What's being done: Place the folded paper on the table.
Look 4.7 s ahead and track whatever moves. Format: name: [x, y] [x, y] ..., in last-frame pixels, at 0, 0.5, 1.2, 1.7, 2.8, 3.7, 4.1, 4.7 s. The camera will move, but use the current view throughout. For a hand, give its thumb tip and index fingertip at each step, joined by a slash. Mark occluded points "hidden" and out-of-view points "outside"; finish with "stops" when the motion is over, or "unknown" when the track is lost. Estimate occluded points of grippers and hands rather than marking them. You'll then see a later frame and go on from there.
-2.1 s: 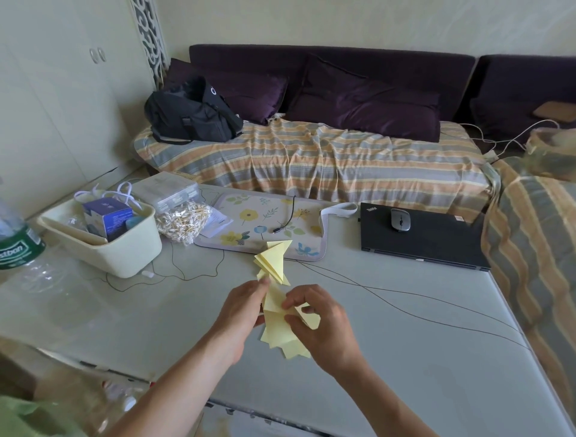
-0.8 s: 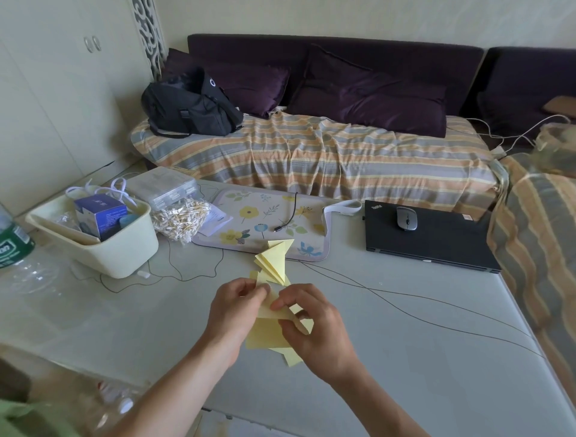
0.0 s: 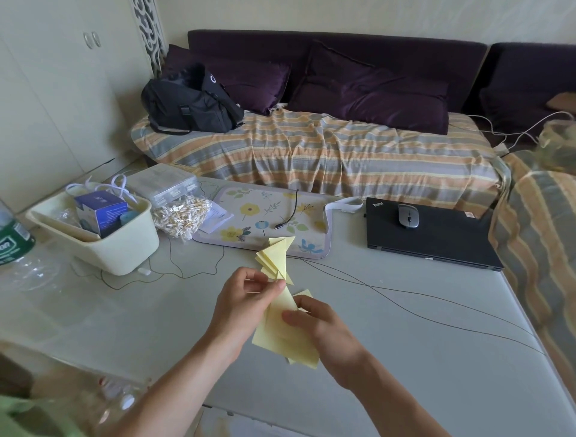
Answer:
folded yellow paper: [282, 327] [292, 314] [283, 316] [277, 312] [270, 311] [270, 316] stops
left hand: [282, 280]/[269, 281] [288, 295]/[277, 292] [279, 293]/[282, 284] [279, 292]/[285, 284] [270, 286]/[278, 288] [275, 288]/[281, 289] [279, 300]/[287, 297] [275, 295]/[282, 295]
right hand: [283, 315]/[277, 314] [290, 304]/[289, 301] [295, 304]/[286, 298] [300, 291]/[299, 290] [294, 298]/[289, 303] [297, 297]/[295, 305] stops

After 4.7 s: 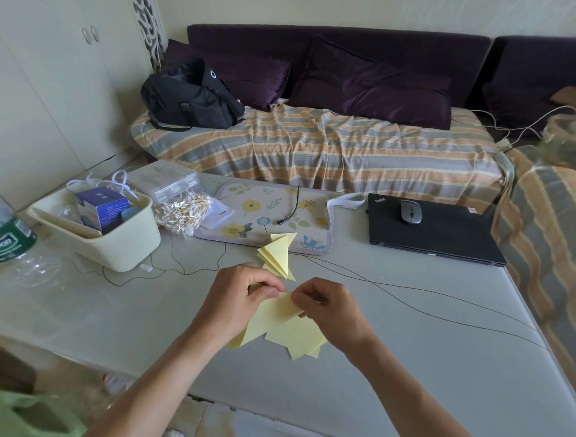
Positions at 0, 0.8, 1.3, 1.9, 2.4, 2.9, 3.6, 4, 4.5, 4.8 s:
folded yellow paper: [270, 314] [270, 320] [277, 315] [278, 318] [276, 317] [277, 315] [285, 310] [291, 309] [294, 305] [291, 302]
right hand: [298, 296]/[296, 303] [298, 295]/[295, 302] [298, 287]/[299, 300] [306, 278]/[300, 287] [303, 277]/[299, 288] [306, 275]/[296, 285] [305, 279]/[307, 298] [309, 277]/[311, 294] [305, 279]/[301, 289] [302, 280]/[296, 289]

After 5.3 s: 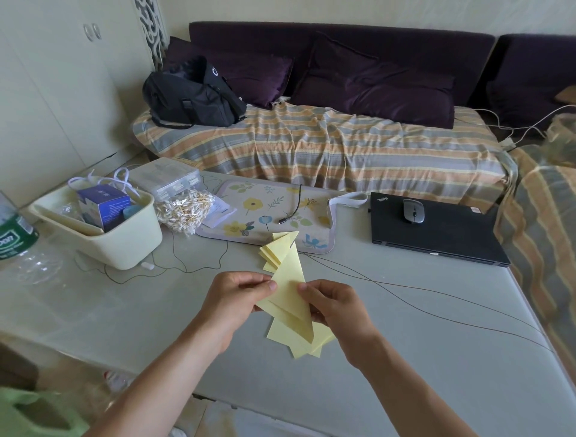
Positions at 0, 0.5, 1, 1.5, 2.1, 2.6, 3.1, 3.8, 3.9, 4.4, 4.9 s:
folded yellow paper: [288, 295] [281, 288] [274, 281] [268, 341] [283, 358] [290, 316] [287, 304] [293, 306] [294, 308] [293, 312] [290, 327]
left hand: [275, 285]/[275, 282] [264, 279]/[265, 276] [257, 282]/[259, 280] [269, 308]/[268, 296] [289, 323]/[285, 327] [272, 299]/[265, 302] [257, 288]/[260, 279] [258, 290]/[267, 281] [257, 291]/[266, 282] [275, 285]/[274, 286] [288, 294]/[271, 282]
right hand: [299, 285]/[295, 295] [295, 294]/[293, 306] [303, 292]/[299, 302] [292, 318]/[295, 323] [292, 308]/[294, 314] [295, 301]/[296, 297] [305, 298]/[294, 287] [308, 293]/[290, 283] [310, 292]/[290, 284] [310, 296]/[286, 290] [291, 296]/[287, 306]

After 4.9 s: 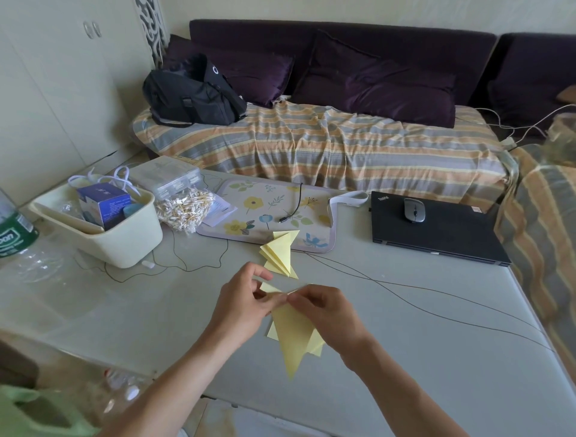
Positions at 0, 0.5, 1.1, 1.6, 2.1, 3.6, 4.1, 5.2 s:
folded yellow paper: [291, 326] [289, 315] [290, 320] [276, 330] [281, 323] [285, 306] [289, 323] [298, 315]
left hand: [289, 293]/[271, 280] [283, 300]/[278, 315] [294, 299]/[271, 315] [279, 278]/[278, 289] [269, 279]/[272, 289] [260, 269]/[264, 276] [290, 300]/[282, 306] [289, 311]/[281, 330]
right hand: [291, 295]/[288, 305] [296, 287]/[293, 300] [299, 288]/[299, 301] [284, 302]/[286, 312] [292, 300]/[290, 310] [305, 291]/[299, 296] [294, 295]/[295, 302] [306, 289]/[304, 296]

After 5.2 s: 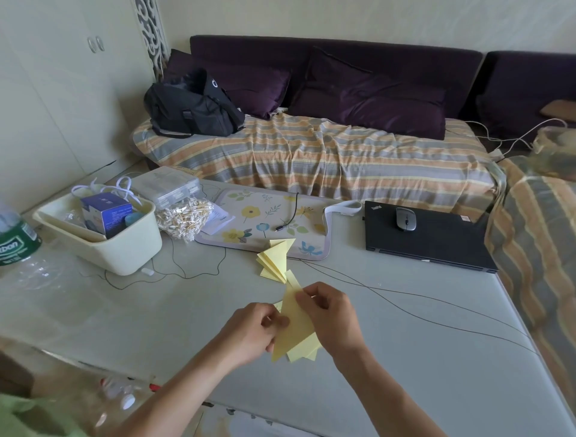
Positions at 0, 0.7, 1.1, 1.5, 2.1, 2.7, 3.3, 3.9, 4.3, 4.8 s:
folded yellow paper: [293, 320] [285, 328] [278, 338] [286, 348] [280, 345] [280, 342] [283, 343] [274, 317] [272, 317] [283, 339]
left hand: [284, 316]/[277, 334] [278, 284]/[282, 292] [264, 287]/[271, 291] [281, 295]/[285, 295] [272, 292]/[271, 294] [272, 287]/[275, 288] [278, 286]/[282, 289] [250, 273]/[255, 276] [246, 276]/[254, 282] [269, 293]/[264, 285]
right hand: [301, 294]/[299, 301] [292, 297]/[292, 303] [290, 313]/[290, 322] [288, 300]/[287, 308] [282, 293]/[284, 301] [284, 293]/[285, 301] [287, 294]/[288, 302] [291, 300]/[287, 305] [297, 303]/[290, 306] [285, 304]/[284, 297]

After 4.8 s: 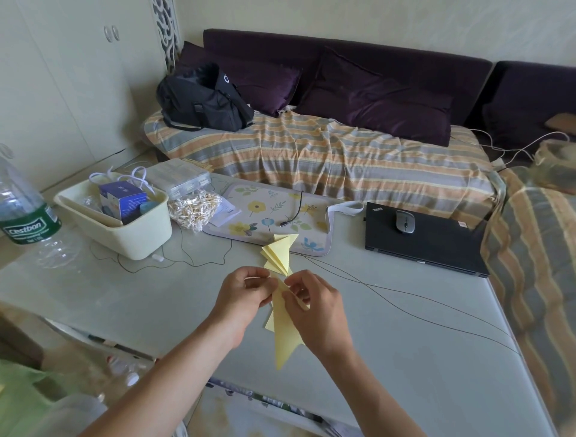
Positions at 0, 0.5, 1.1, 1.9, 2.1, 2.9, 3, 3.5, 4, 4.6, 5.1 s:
folded yellow paper: [284, 324] [270, 328] [274, 327] [277, 324] [279, 322] [289, 339] [289, 335] [283, 329] [283, 331] [284, 318] [277, 318]
left hand: [274, 282]/[270, 275] [273, 276]/[279, 278] [291, 295]/[280, 282] [290, 299]/[278, 290] [276, 291]/[279, 284] [269, 293]/[278, 297] [269, 291]/[278, 295] [272, 290]/[280, 292] [274, 287]/[276, 290] [257, 282]/[273, 280] [267, 276]/[269, 278]
right hand: [288, 293]/[288, 287] [287, 284]/[286, 291] [296, 289]/[291, 294] [295, 290]/[289, 295] [293, 291]/[288, 295] [288, 295]/[280, 295] [294, 297]/[281, 294] [283, 293]/[285, 297] [287, 295]/[286, 301] [292, 295]/[289, 299] [287, 285]/[288, 304]

